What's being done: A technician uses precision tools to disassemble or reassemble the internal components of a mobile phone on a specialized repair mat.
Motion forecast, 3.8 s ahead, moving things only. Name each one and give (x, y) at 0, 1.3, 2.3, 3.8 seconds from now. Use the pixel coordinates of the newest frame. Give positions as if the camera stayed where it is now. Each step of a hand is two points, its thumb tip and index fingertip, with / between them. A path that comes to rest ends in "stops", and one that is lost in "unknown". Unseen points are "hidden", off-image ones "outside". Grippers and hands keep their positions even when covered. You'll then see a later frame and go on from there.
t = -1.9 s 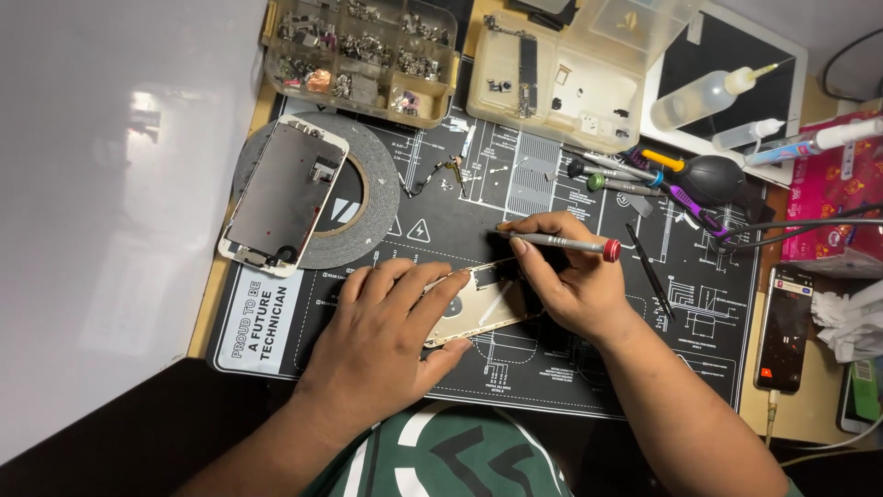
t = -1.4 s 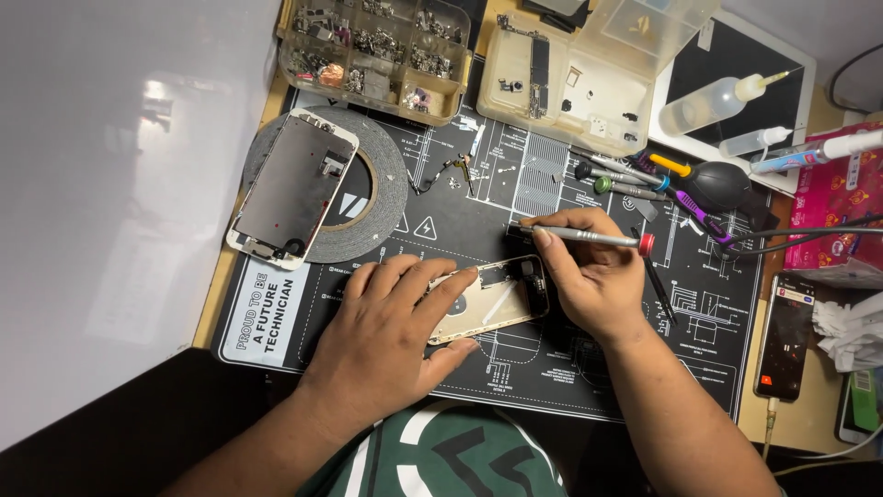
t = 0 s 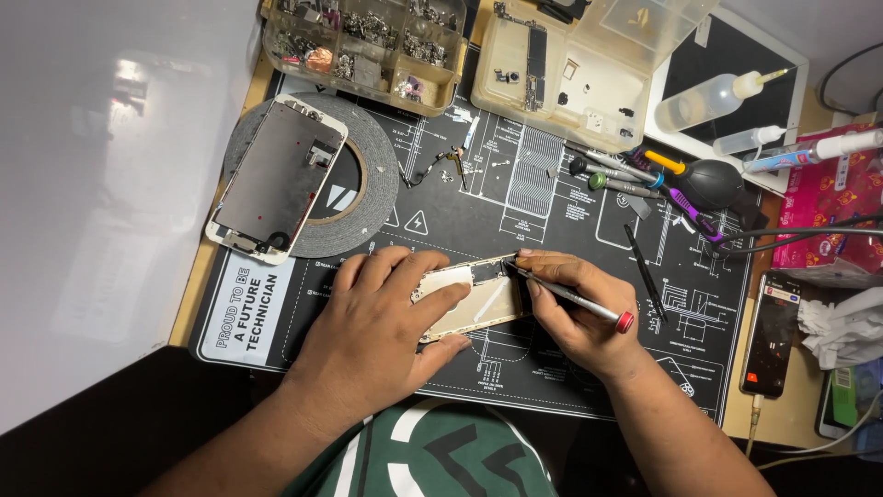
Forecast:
silver screwdriver with red cap: (573, 297) (544, 266) (541, 260) hidden
right hand: (532, 283)/(535, 277) (526, 272)/(578, 260) (558, 268)/(563, 243) (565, 270)/(560, 273)

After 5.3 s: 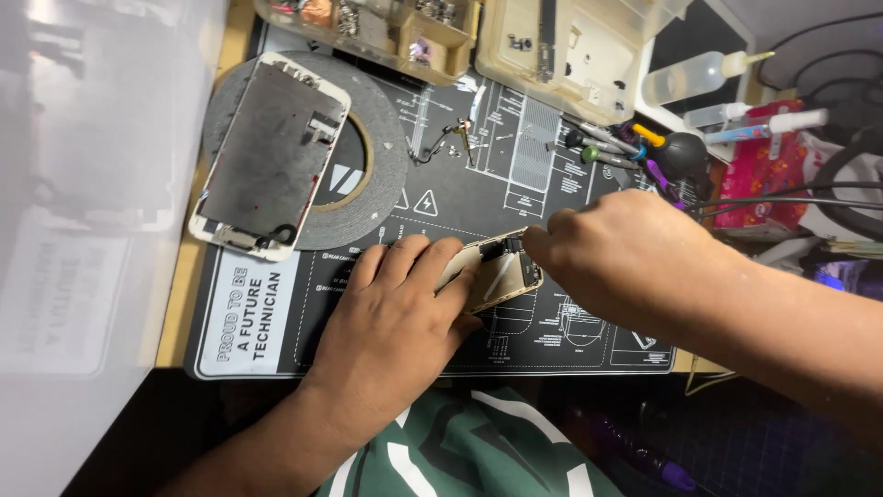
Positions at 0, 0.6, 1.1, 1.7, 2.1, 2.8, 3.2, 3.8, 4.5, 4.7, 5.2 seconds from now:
gold phone back housing: (483, 275) (486, 275) (485, 273) (487, 272) (481, 270) (465, 272) (456, 272) (454, 273) (459, 274) (461, 274) (454, 272)
silver screwdriver with red cap: hidden hidden hidden hidden (583, 293) (619, 283) (609, 288) (605, 287) (603, 284) (607, 282) (669, 241)
left hand: (474, 315)/(477, 266) (480, 313)/(475, 275) (476, 317)/(476, 268) (475, 320)/(474, 274) (474, 325)/(478, 271) (490, 315)/(490, 244) stops
right hand: (560, 240)/(578, 264) (561, 259)/(565, 276) (565, 253)/(560, 262) (581, 241)/(573, 262) (541, 240)/(572, 252) (607, 279)/(616, 270) (599, 287)/(605, 277) (596, 287)/(603, 278) (599, 288)/(602, 276) (602, 285)/(605, 273) (664, 243)/(664, 233)

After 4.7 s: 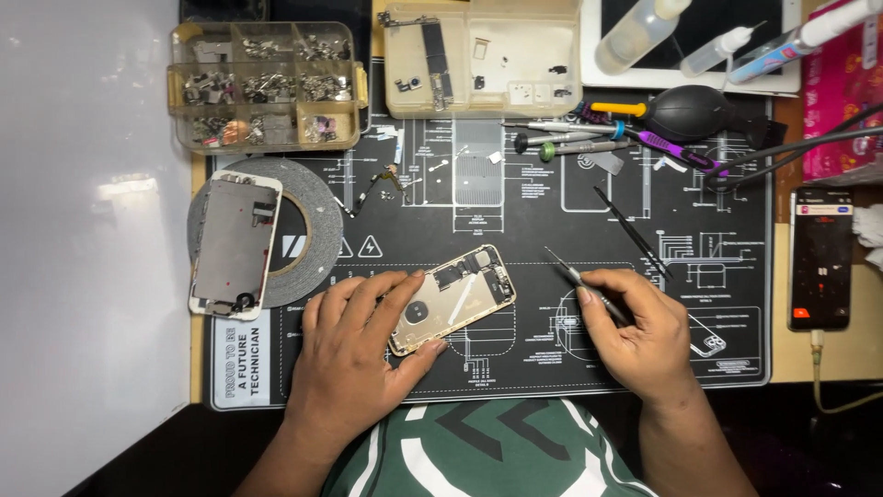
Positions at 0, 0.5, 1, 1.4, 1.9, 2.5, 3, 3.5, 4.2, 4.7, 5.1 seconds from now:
gold phone back housing: (450, 298) (444, 298) (447, 298) (450, 296) (456, 291) (456, 291) (456, 291) (456, 291) (456, 291) (466, 319) (474, 325)
silver screwdriver with red cap: (589, 289) (665, 228) (652, 234) (541, 293) (513, 316) (583, 265) (576, 250) (582, 258) stops
left hand: (440, 344)/(419, 278) (438, 345)/(418, 280) (437, 344)/(418, 281) (454, 329)/(448, 278) (463, 304)/(460, 294) (450, 293)/(455, 288) (451, 293)/(441, 297) (397, 265)/(390, 280) (402, 266)/(400, 271) (427, 306)/(423, 307) (432, 319)/(422, 321)
right hand: (585, 293)/(587, 278) (659, 231)/(660, 218) (646, 236)/(649, 226) (550, 300)/(534, 293) (520, 322)/(506, 315) (583, 266)/(580, 252) (585, 258)/(585, 234) (565, 76)/(577, 78) (576, 75)/(584, 83) (531, 286)/(530, 292) (515, 287)/(517, 289)

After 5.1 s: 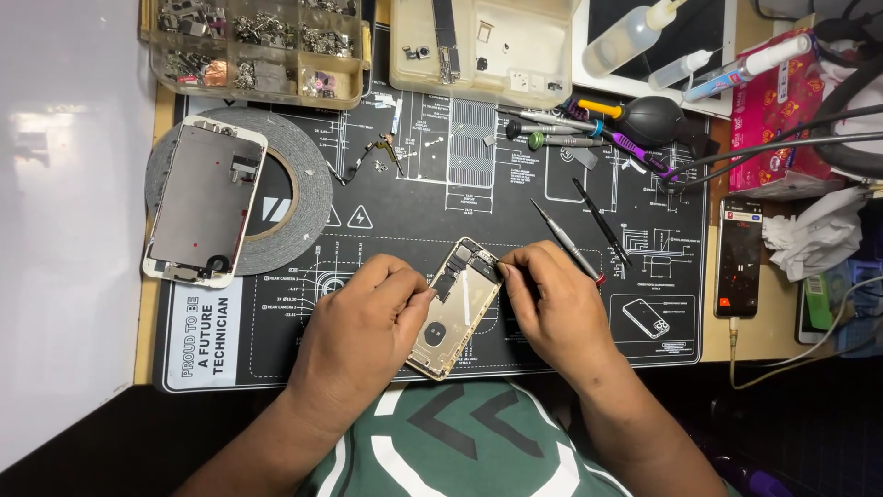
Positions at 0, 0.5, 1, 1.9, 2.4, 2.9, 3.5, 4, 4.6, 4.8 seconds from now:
left hand: (425, 295)/(414, 297) (423, 294)/(415, 301) (423, 294)/(415, 301) (425, 293)/(417, 298) (425, 293)/(418, 298) (432, 294)/(425, 294) stops
right hand: (507, 266)/(508, 268) (516, 275)/(514, 262) (505, 285)/(509, 270) (509, 284)/(506, 269) (506, 288)/(500, 264) (503, 300)/(498, 266) (513, 300)/(503, 265) (543, 296)/(529, 266) (568, 247)/(573, 236) (571, 242)/(577, 244)

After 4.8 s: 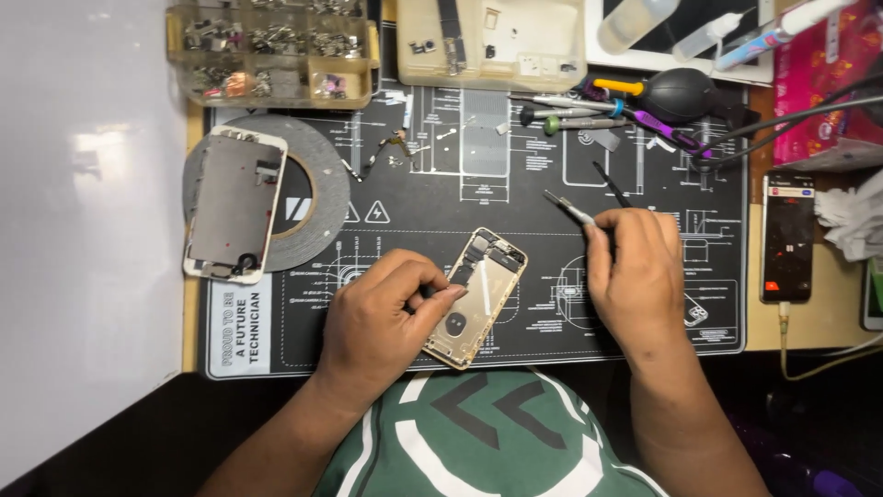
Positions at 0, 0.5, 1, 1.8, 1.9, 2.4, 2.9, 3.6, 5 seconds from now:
silver screwdriver with red cap: (582, 218) (612, 286) (545, 280) (534, 284) (535, 283) (534, 285) (587, 276) (580, 252) (544, 288)
left hand: (453, 286)/(443, 289) (462, 294)/(446, 298) (461, 296)/(449, 298) (460, 299)/(450, 298) (461, 299)/(449, 298) (462, 300)/(452, 300) (474, 303)/(445, 297) (462, 295)/(450, 292) (464, 299)/(447, 292)
right hand: (592, 228)/(599, 230) (588, 299)/(604, 257) (541, 282)/(534, 273) (533, 286)/(523, 280) (531, 286)/(522, 280) (528, 288)/(519, 281) (569, 281)/(565, 268) (568, 250)/(566, 246) (536, 298)/(530, 282)

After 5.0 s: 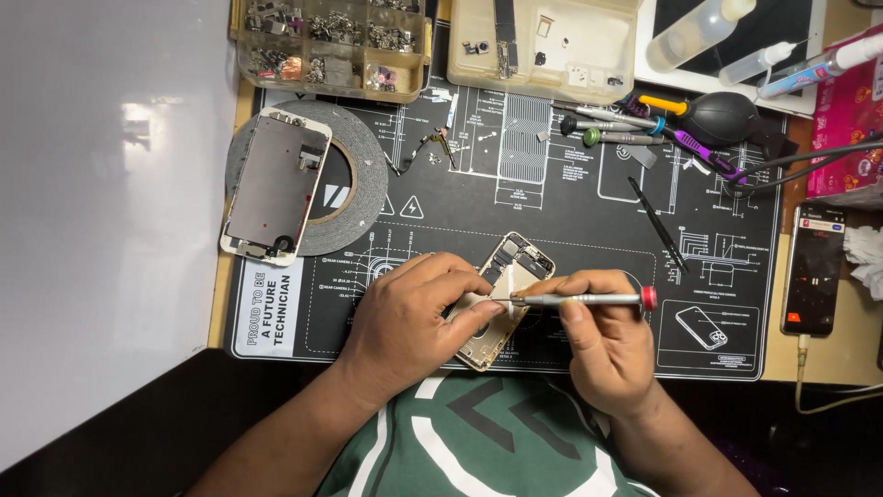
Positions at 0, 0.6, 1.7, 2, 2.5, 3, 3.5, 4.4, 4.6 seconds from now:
silver screwdriver with red cap: (579, 300) (571, 301) (619, 270) (618, 269) (614, 272) (609, 272) (590, 264) (590, 265) (600, 259)
left hand: (497, 303)/(481, 295) (496, 305)/(476, 304) (521, 317)/(513, 308) (519, 314)/(511, 302) (520, 315)/(505, 306) (518, 314)/(504, 306) (519, 317)/(504, 306) (521, 323)/(513, 294) (529, 326)/(522, 279)
right hand: (571, 309)/(566, 293) (565, 310)/(559, 294) (605, 274)/(603, 260) (602, 273)/(601, 258) (599, 275)/(599, 261) (590, 273)/(587, 256) (566, 270)/(582, 246) (574, 266)/(600, 248) (596, 261)/(611, 233)

